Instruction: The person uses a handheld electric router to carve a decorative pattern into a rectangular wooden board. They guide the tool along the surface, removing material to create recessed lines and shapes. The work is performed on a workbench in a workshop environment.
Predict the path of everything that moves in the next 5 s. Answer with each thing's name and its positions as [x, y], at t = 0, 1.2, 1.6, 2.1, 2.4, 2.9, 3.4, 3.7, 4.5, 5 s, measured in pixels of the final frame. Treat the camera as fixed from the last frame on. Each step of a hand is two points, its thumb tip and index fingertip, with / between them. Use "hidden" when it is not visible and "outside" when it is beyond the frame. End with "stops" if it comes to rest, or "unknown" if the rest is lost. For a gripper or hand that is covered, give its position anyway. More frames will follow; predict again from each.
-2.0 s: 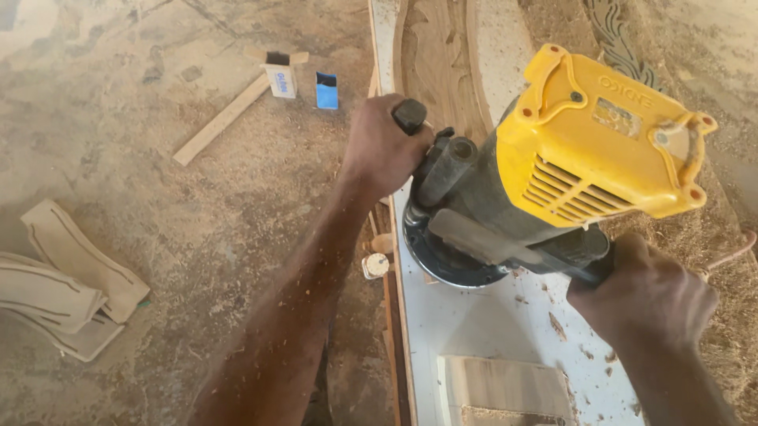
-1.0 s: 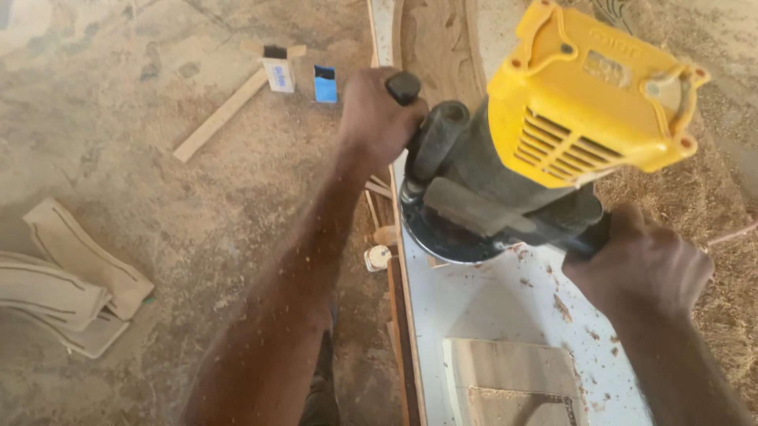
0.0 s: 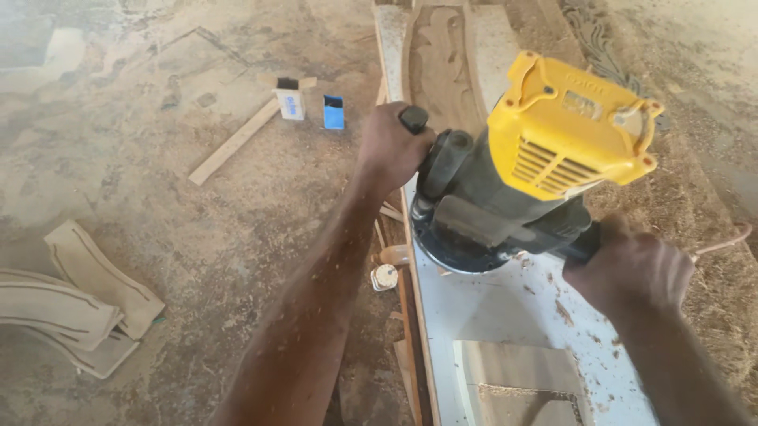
yellow and black electric router: [523, 172] [524, 177] [507, 145] [521, 182] [511, 159] [502, 145] [508, 185] [504, 167] [519, 132] [494, 115]
left hand: [428, 133]/[418, 135] [422, 135]/[412, 133] [415, 114]/[407, 121] [419, 140]/[409, 142] [417, 124]/[407, 128] [413, 114]/[403, 120] [415, 143]/[402, 146] [412, 132]/[403, 133] [416, 102]/[407, 108] [407, 86]/[396, 90]
right hand: [576, 248]/[604, 248] [574, 242]/[604, 264] [553, 223]/[590, 229] [568, 257]/[604, 273] [569, 239]/[596, 253] [562, 226]/[584, 233] [573, 257]/[597, 275] [570, 241]/[593, 260] [559, 215]/[591, 217] [538, 184]/[571, 198]

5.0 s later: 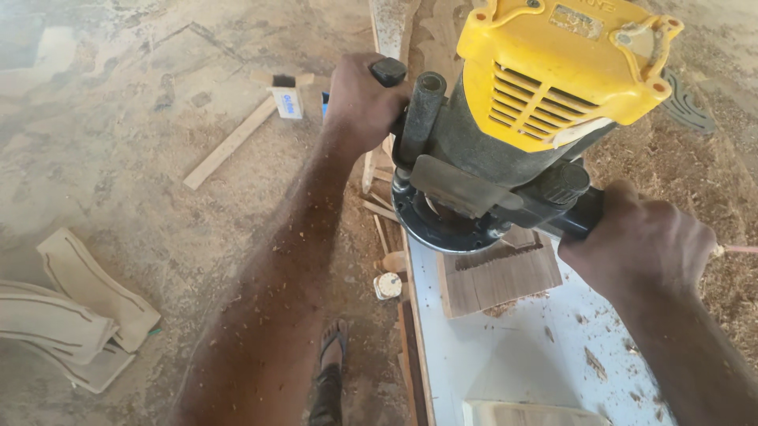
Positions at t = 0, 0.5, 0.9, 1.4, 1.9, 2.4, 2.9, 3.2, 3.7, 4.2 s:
yellow and black electric router: [515, 124] [480, 111] [501, 140] [542, 175] [483, 89] [506, 145] [533, 110] [527, 95] [489, 89] [526, 153]
left hand: [408, 91]/[395, 95] [393, 72]/[390, 84] [407, 106]/[394, 112] [418, 128]/[406, 130] [389, 60]/[378, 64] [411, 110]/[401, 112] [408, 83]/[393, 92] [403, 72]/[388, 82] [388, 68]/[379, 77] [417, 115]/[409, 120]
right hand: [569, 208]/[609, 225] [556, 211]/[585, 204] [573, 241]/[613, 238] [610, 255]/[635, 267] [554, 183]/[582, 172] [583, 230]/[606, 222] [593, 208]/[613, 199] [590, 196]/[611, 189] [556, 187]/[588, 179] [601, 241]/[624, 241]

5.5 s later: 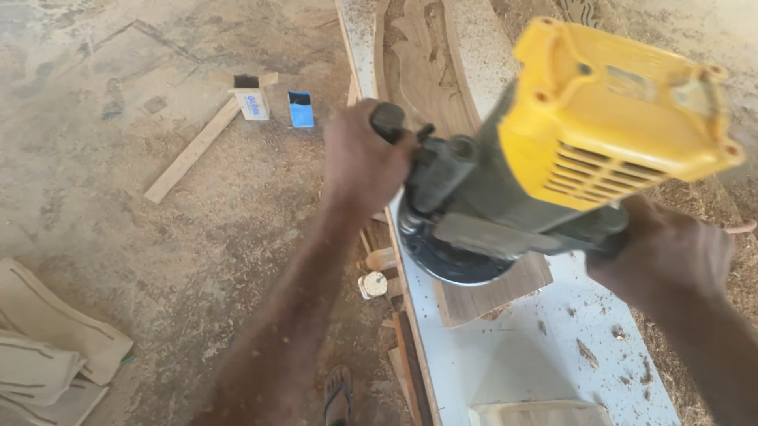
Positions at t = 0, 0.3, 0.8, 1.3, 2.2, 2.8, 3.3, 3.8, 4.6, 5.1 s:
yellow and black electric router: [551, 166] [502, 147] [592, 198] [613, 208] [617, 221] [580, 233] [554, 234] [543, 206] [536, 181] [535, 168]
left hand: [402, 138]/[399, 138] [380, 129]/[374, 127] [442, 162]/[433, 161] [466, 177]/[451, 174] [496, 181]/[474, 171] [443, 197]/[423, 195] [414, 196]/[398, 190] [406, 178]/[394, 177] [405, 163]/[391, 163] [405, 158]/[391, 161]
right hand: [602, 240]/[623, 227] [571, 224]/[594, 224] [636, 271]/[656, 263] [657, 257]/[669, 236] [660, 255]/[656, 216] [639, 269]/[638, 233] [623, 277]/[619, 245] [610, 265]/[606, 235] [603, 250]/[605, 226] [606, 244]/[618, 217]

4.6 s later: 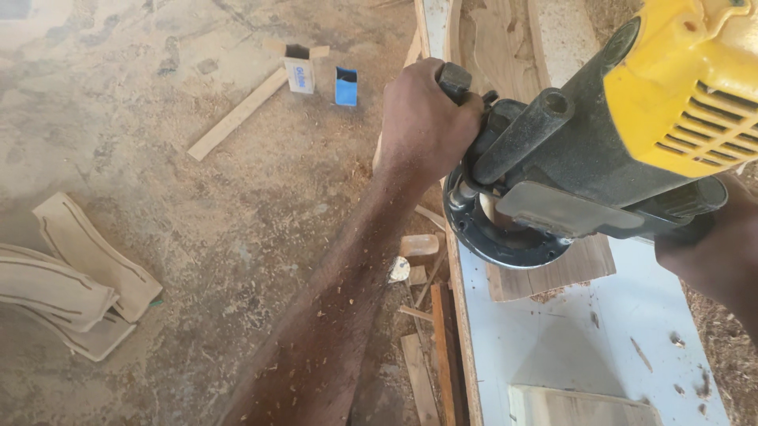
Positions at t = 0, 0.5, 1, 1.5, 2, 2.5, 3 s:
yellow and black electric router: [598, 142] [599, 128] [597, 119] [587, 108] [558, 96] [535, 159] [535, 136]
left hand: [471, 98]/[455, 99] [471, 93]/[455, 97] [458, 83]/[444, 96] [446, 81]/[436, 86] [443, 69]/[432, 73] [433, 107]/[421, 106] [430, 93]/[424, 93]
right hand: [654, 234]/[661, 208] [659, 228]/[677, 200] [649, 203]/[680, 193] [631, 202]/[668, 189] [626, 187]/[639, 174] [604, 220]/[617, 208] [605, 216]/[620, 199]

